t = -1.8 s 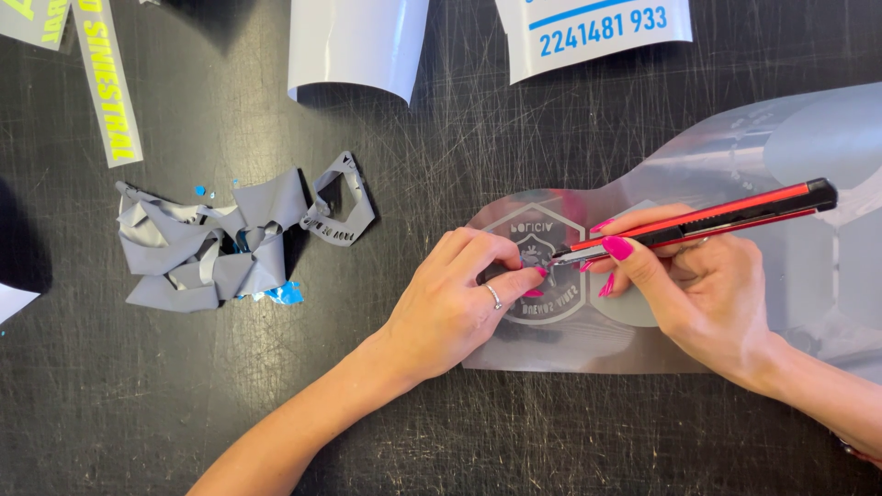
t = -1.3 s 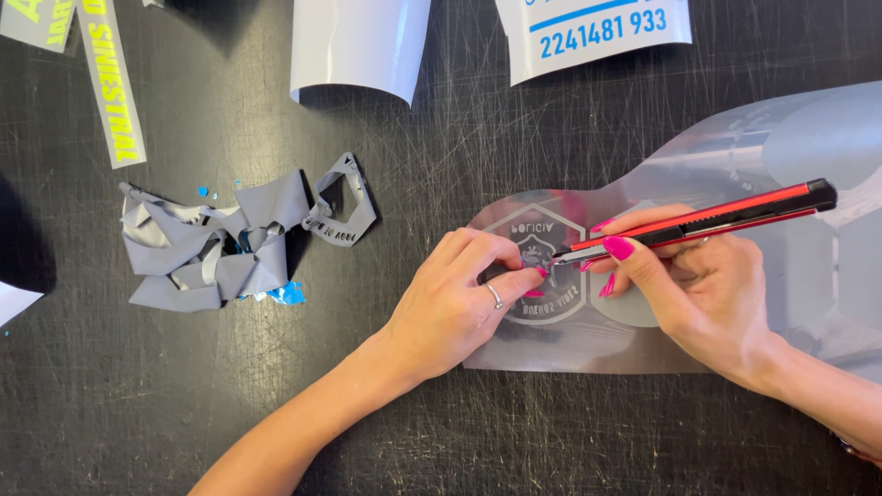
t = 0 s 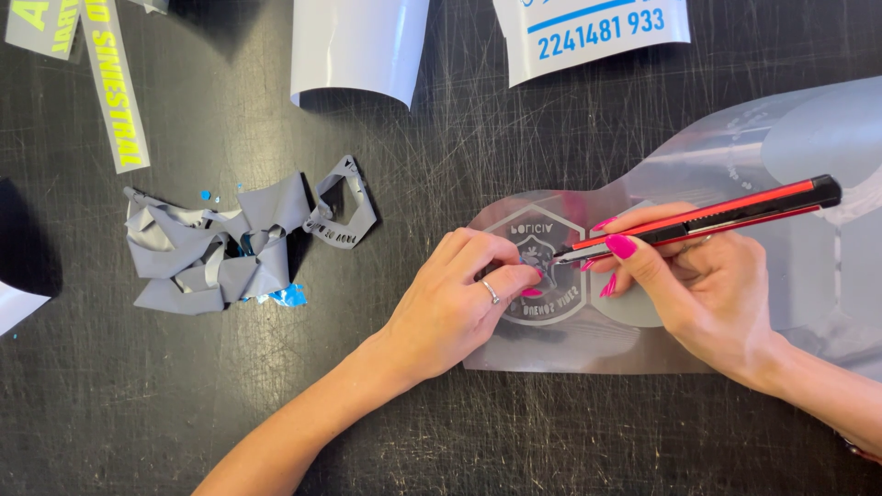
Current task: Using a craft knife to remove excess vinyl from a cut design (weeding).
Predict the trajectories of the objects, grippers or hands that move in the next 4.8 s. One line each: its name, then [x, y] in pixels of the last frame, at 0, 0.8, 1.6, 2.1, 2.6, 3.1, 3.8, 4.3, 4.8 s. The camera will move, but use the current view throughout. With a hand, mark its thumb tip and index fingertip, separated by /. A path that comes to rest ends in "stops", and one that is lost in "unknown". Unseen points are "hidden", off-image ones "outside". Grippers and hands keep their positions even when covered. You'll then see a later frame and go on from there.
left hand: [521, 276]/[533, 274] [525, 276]/[539, 274] [535, 295]/[536, 251] [529, 264]/[530, 257] [524, 268]/[527, 263] [536, 263]/[536, 259] [517, 263]/[532, 265] [521, 273]/[534, 268] [521, 274]/[536, 273]

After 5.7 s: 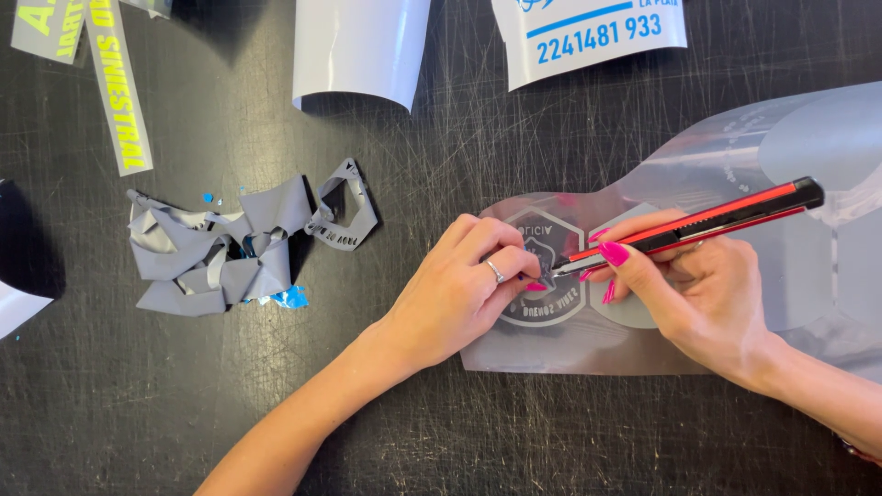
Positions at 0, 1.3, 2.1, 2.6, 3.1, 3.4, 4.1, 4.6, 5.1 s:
left hand: [532, 275]/[531, 268] [524, 274]/[529, 272] [523, 273]/[531, 273] [524, 274]/[529, 272] [516, 270]/[534, 262] [523, 288]/[530, 275] [524, 285]/[526, 289] stops
right hand: [619, 249]/[615, 305] [618, 249]/[614, 301] [607, 256]/[605, 291] [614, 253]/[611, 302] [616, 250]/[612, 306] [614, 255]/[610, 307] [611, 254]/[600, 263] [610, 254]/[598, 266] [613, 251]/[606, 302]

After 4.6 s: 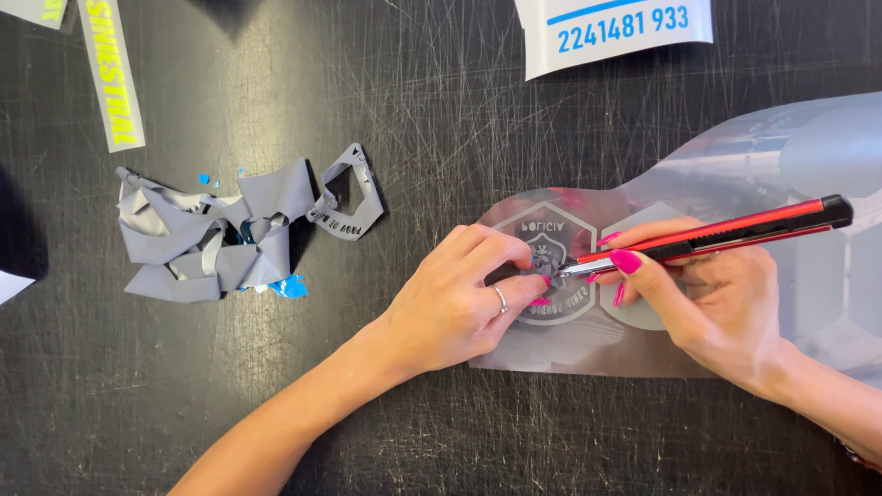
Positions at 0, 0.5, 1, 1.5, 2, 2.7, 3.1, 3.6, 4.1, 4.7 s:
red and black craft knife: [706, 240] [706, 239] [707, 239] [747, 207] [724, 210] [780, 241] [623, 279] [625, 196] [638, 334] [830, 240]
clear sheet with grey vinyl badge designs: [751, 255] [751, 255] [751, 255] [751, 255] [751, 255] [720, 236] [731, 285] [658, 345] [437, 357] [398, 378]
left hand: [531, 280]/[538, 283] [533, 281]/[538, 286] [534, 281]/[541, 284] [510, 261]/[522, 246] [506, 303]/[528, 219] [470, 319]/[503, 244] [565, 416]/[568, 329] [594, 283]/[542, 189] [414, 395]/[471, 260] [534, 288]/[549, 276]
right hand: [627, 254]/[614, 265] [631, 251]/[620, 303] [630, 251]/[618, 277] [683, 213]/[659, 220] [697, 215]/[659, 169] [789, 286]/[752, 235] [631, 273]/[565, 266] [610, 229]/[603, 188] [612, 353]/[607, 309] outside/[796, 216]

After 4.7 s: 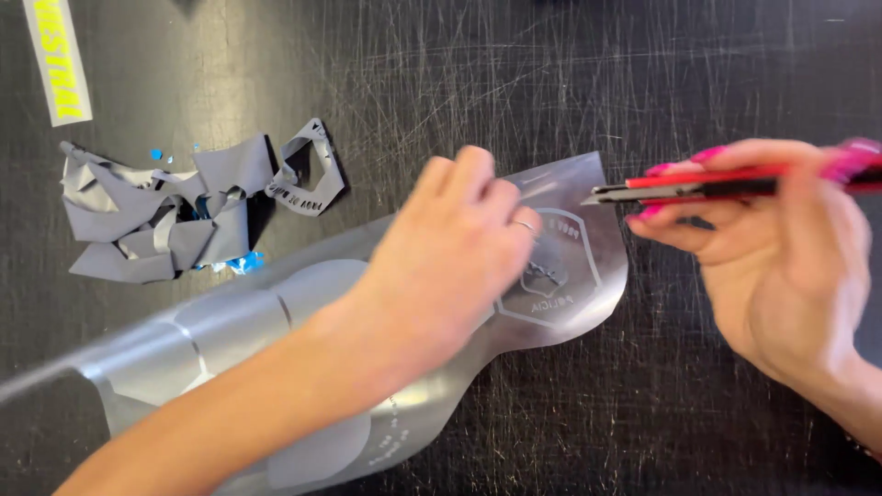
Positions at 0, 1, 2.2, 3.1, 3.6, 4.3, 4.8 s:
red and black craft knife: [744, 183] [703, 225] [699, 257] stops
left hand: [486, 248]/[501, 236] [535, 255]/[536, 259] [532, 255]/[527, 260] [530, 252]/[523, 253] [520, 248]/[515, 250] [522, 249]/[515, 253] [527, 252]/[516, 255]
right hand: [795, 165]/[717, 165] [669, 230]/[690, 210] [646, 253]/[677, 242] [637, 256]/[672, 246] [639, 257]/[674, 246] [644, 254]/[675, 235] [639, 257]/[675, 243]

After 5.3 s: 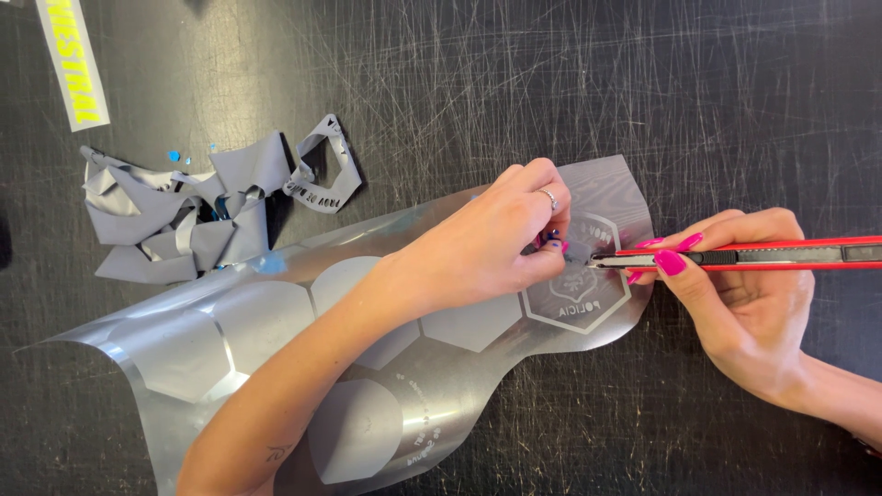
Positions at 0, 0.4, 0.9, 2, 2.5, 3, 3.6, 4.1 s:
left hand: [545, 251]/[538, 252] [545, 251]/[541, 253] [546, 253]/[537, 250] [540, 256]/[533, 250] [548, 258]/[539, 252] [545, 254]/[536, 251] [544, 254]/[537, 251] [554, 260]/[556, 250]

